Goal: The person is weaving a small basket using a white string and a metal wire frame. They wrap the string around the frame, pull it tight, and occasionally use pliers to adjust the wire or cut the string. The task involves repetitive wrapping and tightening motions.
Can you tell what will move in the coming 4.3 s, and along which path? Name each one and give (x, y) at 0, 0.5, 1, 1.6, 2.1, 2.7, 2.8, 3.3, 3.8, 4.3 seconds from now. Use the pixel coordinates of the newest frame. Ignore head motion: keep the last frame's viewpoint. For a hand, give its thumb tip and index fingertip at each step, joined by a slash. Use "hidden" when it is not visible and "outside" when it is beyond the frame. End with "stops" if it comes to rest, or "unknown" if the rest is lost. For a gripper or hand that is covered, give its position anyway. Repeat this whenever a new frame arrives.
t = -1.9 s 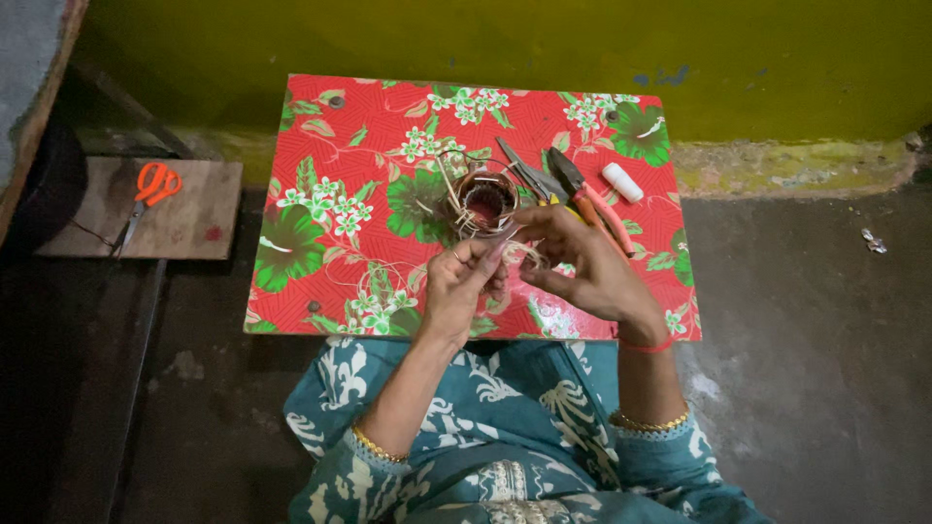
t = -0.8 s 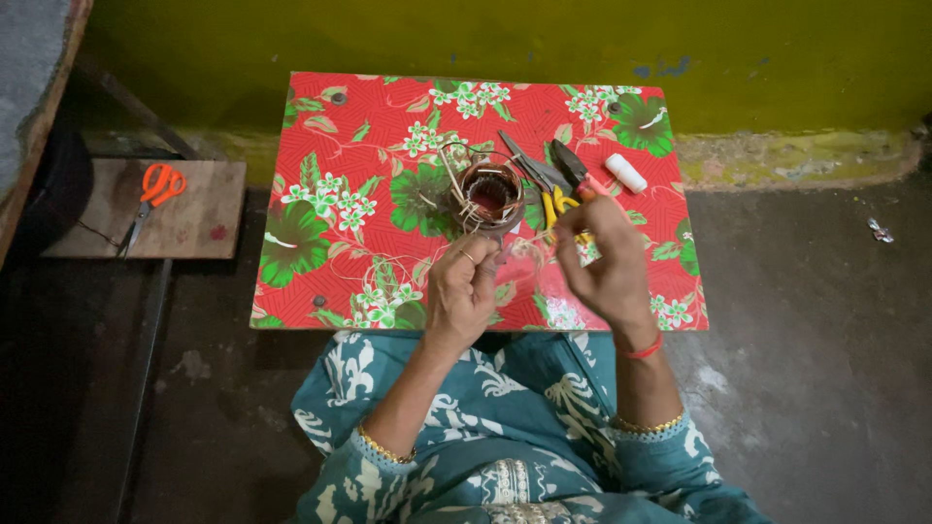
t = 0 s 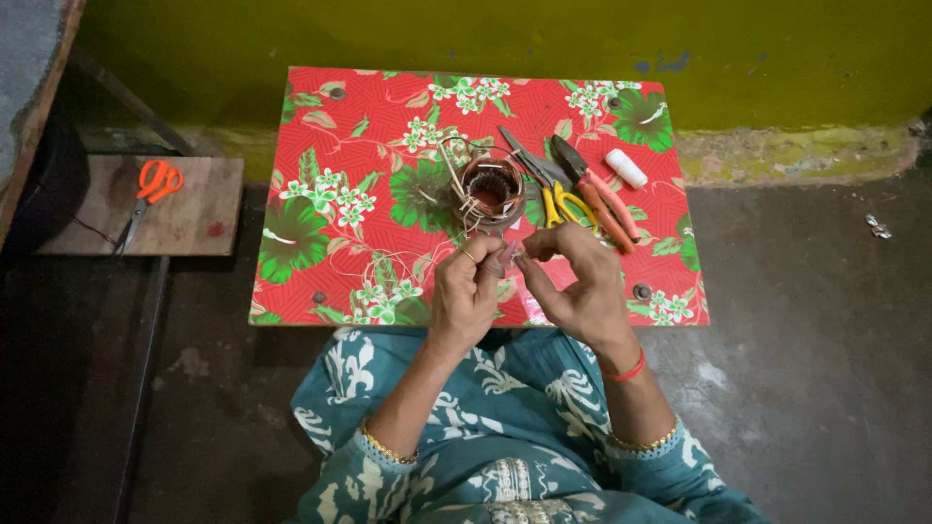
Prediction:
left hand: (506, 250)/(507, 250) (504, 250)/(501, 254) (503, 253)/(502, 253) (487, 251)/(493, 258) (493, 259)/(498, 252) (502, 260)/(497, 250) (503, 256)/(498, 253) (467, 235)/(470, 239) (495, 254)/(497, 250) (485, 251)/(484, 245)
right hand: (526, 263)/(533, 252) (524, 270)/(527, 263) (519, 272)/(525, 263) (551, 248)/(554, 231) (524, 255)/(526, 226) (522, 258)/(533, 219) (517, 257)/(529, 220) (524, 264)/(535, 233) (518, 261)/(525, 239) (517, 254)/(517, 234)

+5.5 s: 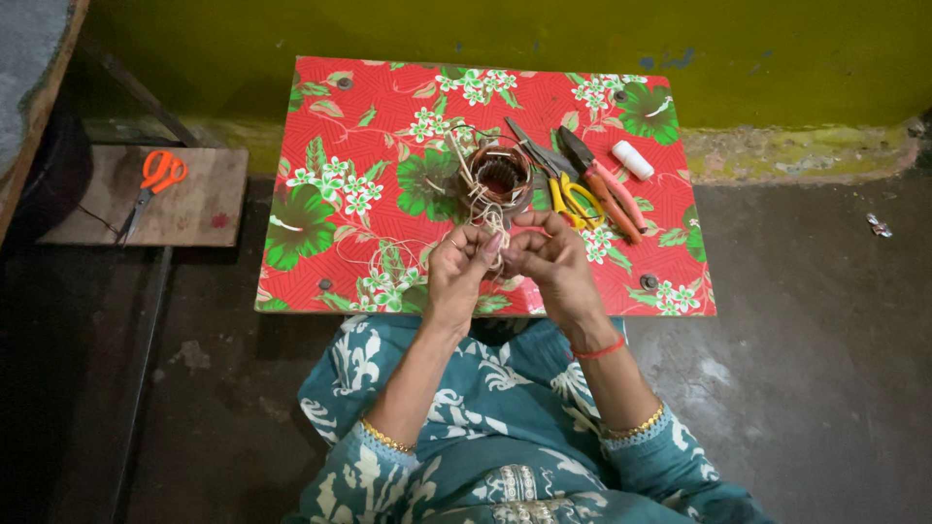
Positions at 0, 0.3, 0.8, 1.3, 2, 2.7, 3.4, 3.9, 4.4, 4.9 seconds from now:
tangled white string: (497, 242) (489, 243) (498, 244) (492, 240) (491, 247) (498, 242) (496, 243) (503, 240) (499, 245) (517, 237)
left hand: (495, 241)/(494, 245) (485, 241)/(486, 244) (478, 236)/(489, 239) (475, 238)/(487, 246) (479, 240)/(484, 245) (470, 240)/(472, 238) (487, 236)/(489, 231) (493, 241)/(485, 219) (496, 246)/(485, 217) (487, 248)/(469, 212)
right hand: (511, 252)/(518, 223) (530, 248)/(534, 216) (526, 252)/(531, 223) (507, 252)/(519, 222) (529, 235)/(552, 212) (533, 237)/(549, 210) (532, 255)/(537, 226) (527, 235)/(543, 211) (512, 248)/(527, 220) (559, 212)/(576, 191)

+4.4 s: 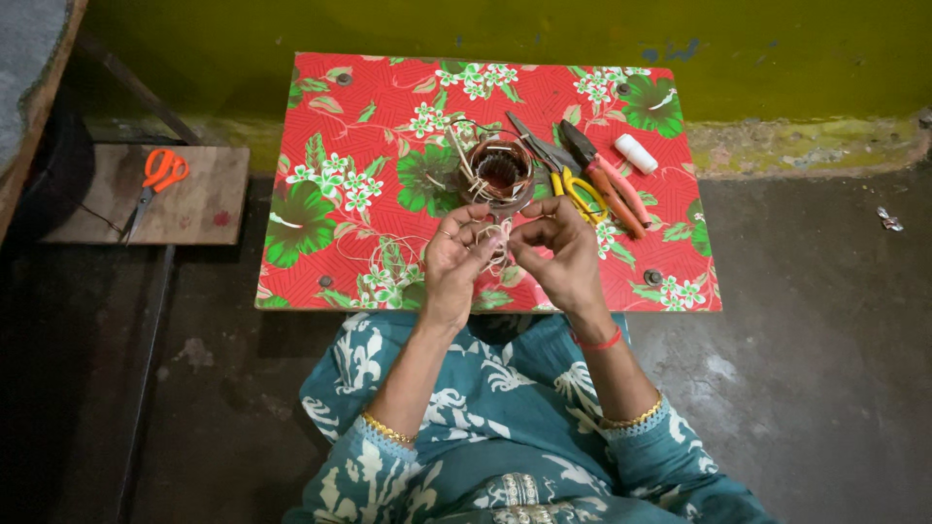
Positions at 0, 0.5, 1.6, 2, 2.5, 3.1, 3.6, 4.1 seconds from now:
tangled white string: (498, 239) (516, 231) (502, 264) (490, 256) (498, 228) (491, 197) (513, 197) (503, 203)
left hand: (495, 240)/(484, 211) (486, 242)/(468, 206) (473, 257)/(478, 234) (475, 248)/(477, 232) (502, 237)/(501, 229) (492, 197)/(493, 195) (489, 211)/(485, 190) (465, 214)/(455, 185)
right hand: (512, 242)/(527, 213) (559, 206)/(576, 184) (517, 247)/(520, 252) (500, 264)/(509, 255) (519, 234)/(519, 235) (508, 213)/(506, 187) (555, 186)/(555, 168) (546, 189)/(556, 171)

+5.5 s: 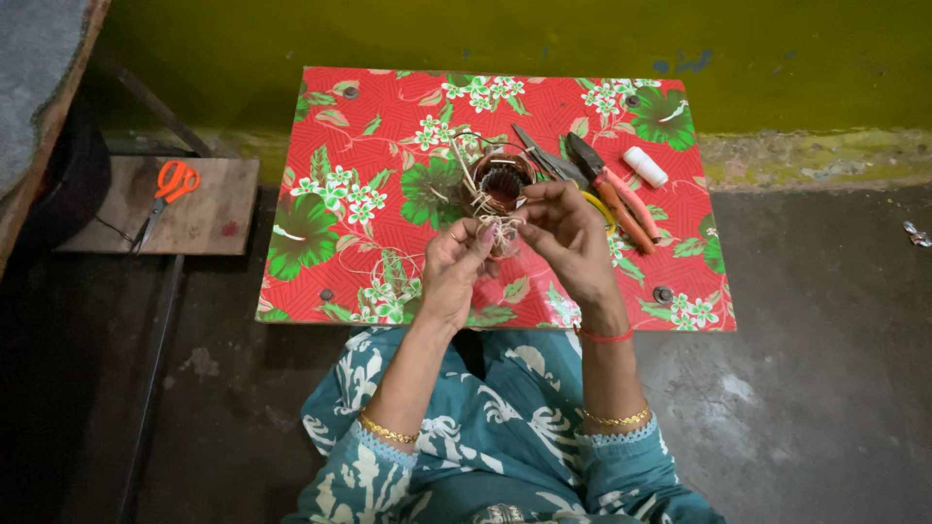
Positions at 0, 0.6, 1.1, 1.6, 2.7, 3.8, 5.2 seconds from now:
tangled white string: (499, 229) (508, 227) (500, 234) (498, 229) (498, 224) (464, 253) (545, 241)
left hand: (487, 230)/(490, 238) (480, 229)/(487, 238) (486, 229)/(493, 239) (492, 231)/(498, 239) (478, 234)/(471, 246) (418, 233)/(421, 240) (528, 231)/(551, 227)
right hand: (522, 227)/(530, 196) (556, 214)/(566, 184) (527, 233)/(542, 205) (509, 241)/(525, 210) (532, 227)/(550, 216) (452, 296)/(453, 279) (579, 183)/(582, 172)

